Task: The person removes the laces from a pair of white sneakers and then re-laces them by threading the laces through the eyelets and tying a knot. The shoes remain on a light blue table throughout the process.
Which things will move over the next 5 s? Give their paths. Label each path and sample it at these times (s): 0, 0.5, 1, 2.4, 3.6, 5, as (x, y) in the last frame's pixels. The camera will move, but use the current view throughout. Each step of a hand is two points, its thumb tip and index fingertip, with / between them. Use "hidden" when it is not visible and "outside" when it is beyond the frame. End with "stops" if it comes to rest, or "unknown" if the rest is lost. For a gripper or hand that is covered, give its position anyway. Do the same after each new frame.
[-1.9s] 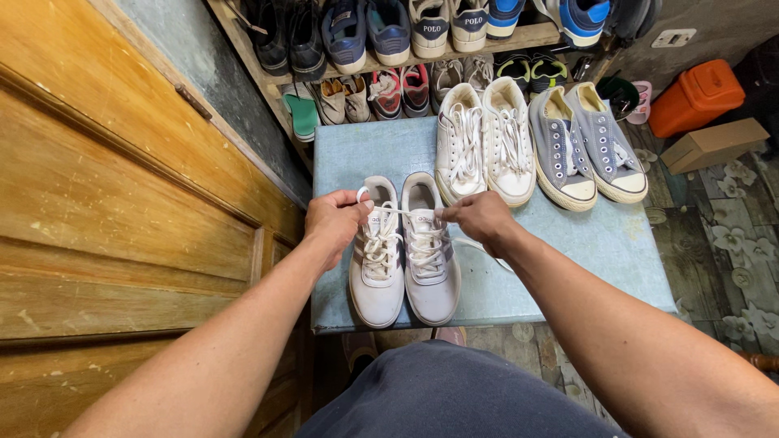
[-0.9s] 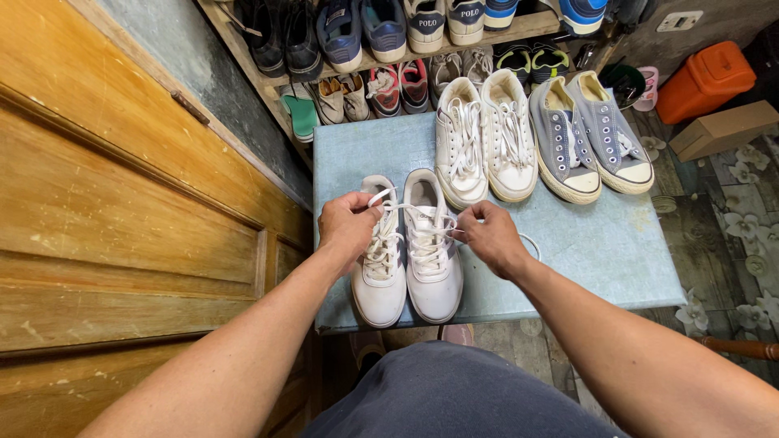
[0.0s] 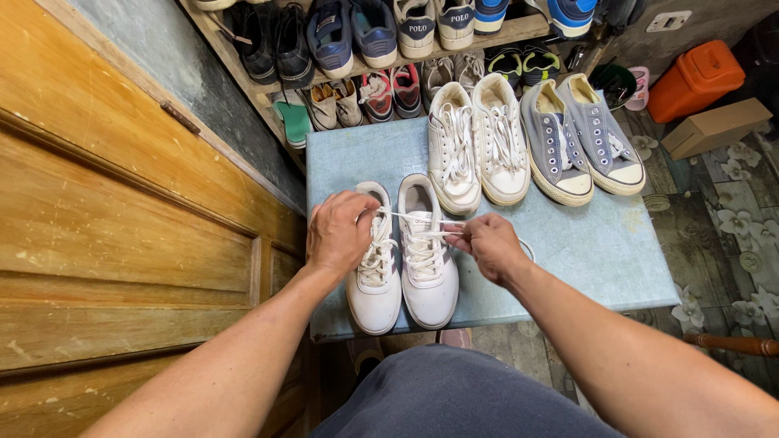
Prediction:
left hand: (370, 211)/(373, 207) (360, 230)/(361, 225) (391, 216)/(394, 210) (407, 219)/(415, 212) (390, 237)/(393, 231) (398, 242)/(399, 244)
right hand: (466, 223)/(463, 224) (441, 223)/(443, 220) (464, 224)/(469, 227) (468, 230)/(476, 224) (532, 153)/(537, 160) (442, 130)/(446, 132)

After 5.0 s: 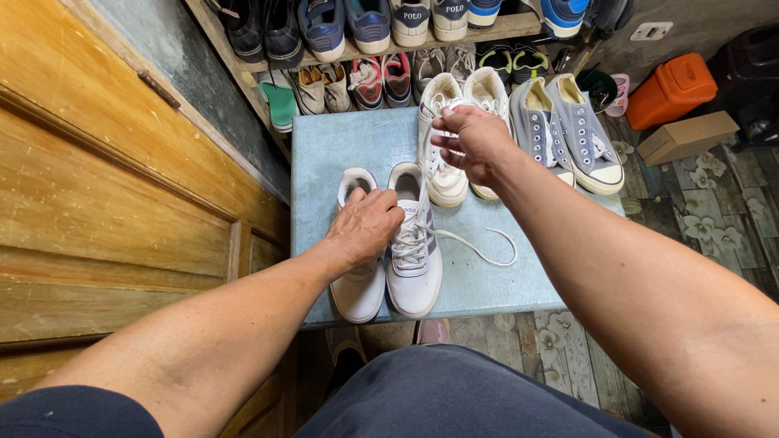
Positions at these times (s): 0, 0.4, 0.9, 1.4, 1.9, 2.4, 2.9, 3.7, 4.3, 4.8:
left hand: (394, 224)/(394, 226) (422, 237)/(420, 236) (399, 207)/(399, 205) (414, 202)/(411, 200) (419, 212)/(418, 233) (422, 211)/(407, 222) (358, 213)/(346, 225) (352, 211)/(342, 216) (405, 224)/(403, 224) (388, 219)/(389, 222)
right hand: (443, 113)/(447, 115) (417, 143)/(416, 131) (447, 182)/(448, 183) (433, 237)/(436, 223) (421, 228)/(433, 222) (429, 221)/(422, 217) (432, 225)/(436, 224) (436, 231)/(435, 236) (437, 220)/(441, 226) (437, 212)/(440, 225)

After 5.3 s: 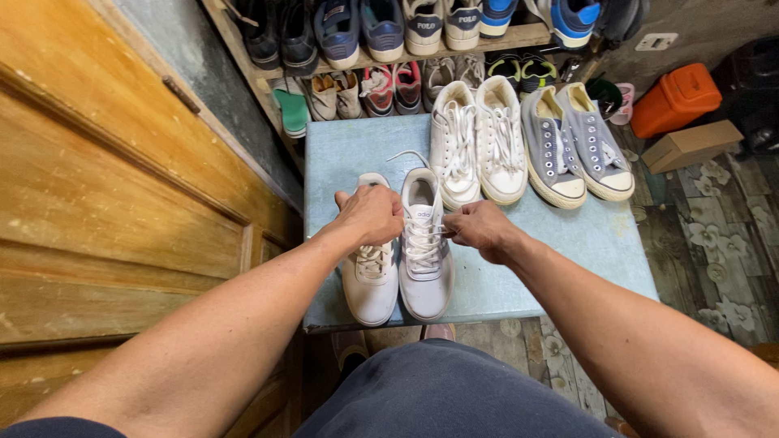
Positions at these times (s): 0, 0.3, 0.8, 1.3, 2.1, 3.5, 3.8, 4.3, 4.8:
left hand: (394, 223)/(396, 224) (405, 220)/(406, 222) (374, 224)/(378, 229) (402, 224)/(404, 227) (382, 224)/(380, 228) (375, 224)/(373, 228) (389, 221)/(390, 227) (374, 226)/(377, 231) (393, 223)/(389, 228)
right hand: (444, 222)/(443, 230) (452, 230)/(453, 232) (441, 226)/(444, 227) (461, 214)/(448, 218) (433, 225)/(447, 230) (449, 225)/(454, 224) (465, 224)/(471, 230) (452, 227)/(462, 213) (452, 226)/(462, 226)

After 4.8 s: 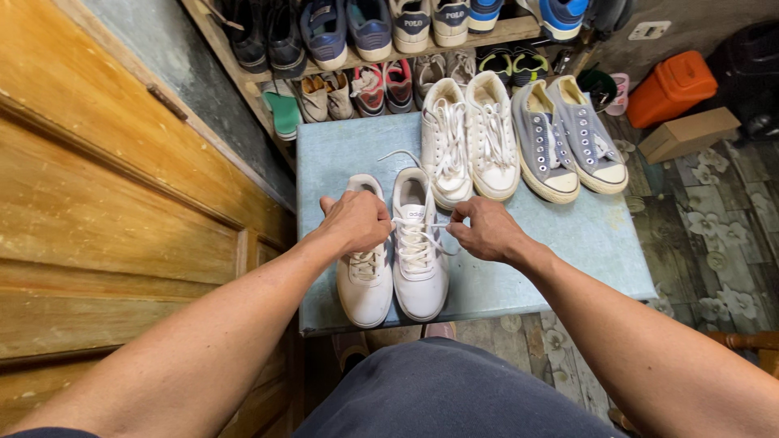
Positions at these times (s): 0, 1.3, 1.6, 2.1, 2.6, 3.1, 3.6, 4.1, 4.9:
left hand: (388, 227)/(384, 232) (388, 232)/(388, 239) (400, 227)/(401, 231) (399, 227)/(401, 230) (393, 226)/(398, 229) (395, 225)/(391, 226) (388, 228)/(381, 223) (395, 214)/(392, 221) (400, 226)/(397, 234)
right hand: (448, 228)/(458, 228) (465, 231)/(473, 235) (448, 223)/(458, 211) (445, 229)/(445, 225) (472, 213)/(479, 221) (499, 203)/(501, 207) (495, 219)/(504, 214) (442, 262)/(446, 249) (411, 274)/(413, 284)

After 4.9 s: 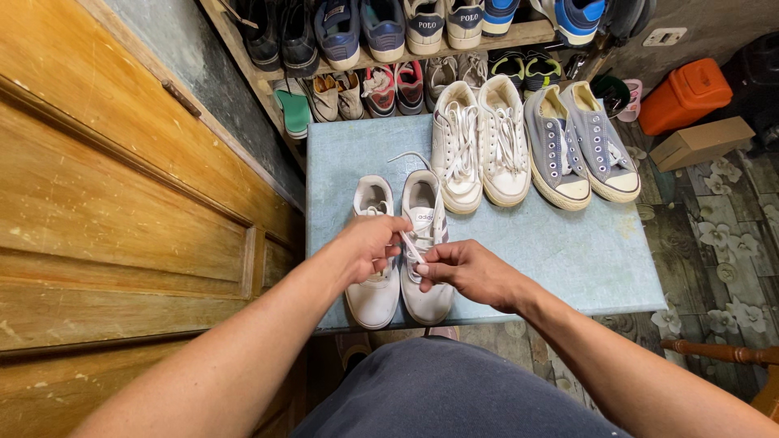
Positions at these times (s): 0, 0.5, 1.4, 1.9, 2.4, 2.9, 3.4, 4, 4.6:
white shoelace: (416, 248) (434, 230) (429, 236) (428, 238) (428, 237) (435, 233) (435, 234) (424, 245) (425, 241)
left hand: (409, 224)/(406, 232) (436, 199)/(436, 209) (413, 229)/(391, 226) (402, 232)/(388, 227) (403, 232)/(389, 227) (399, 230)/(388, 227) (401, 229)/(389, 227) (403, 230)/(390, 228) (406, 235)/(402, 237)
right hand: (420, 272)/(420, 282) (554, 192)/(540, 208) (521, 202)/(522, 212) (457, 212)/(427, 203) (444, 206)/(442, 203) (494, 200)/(509, 205) (526, 188)/(540, 177) (434, 228)/(442, 224) (435, 232)/(431, 212)

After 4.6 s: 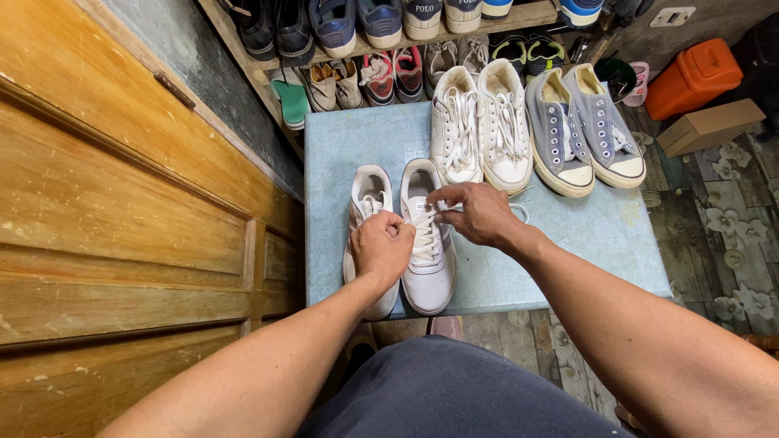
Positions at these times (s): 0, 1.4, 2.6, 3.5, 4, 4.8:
left hand: (406, 225)/(402, 228) (403, 222)/(388, 209) (390, 221)/(377, 211) (385, 225)/(381, 219) (353, 228)/(358, 224) (363, 238)/(357, 228)
right hand: (435, 221)/(431, 202) (441, 214)/(449, 213) (440, 215)/(446, 213) (442, 217)/(449, 216) (434, 218)/(443, 220) (432, 221)/(439, 220)

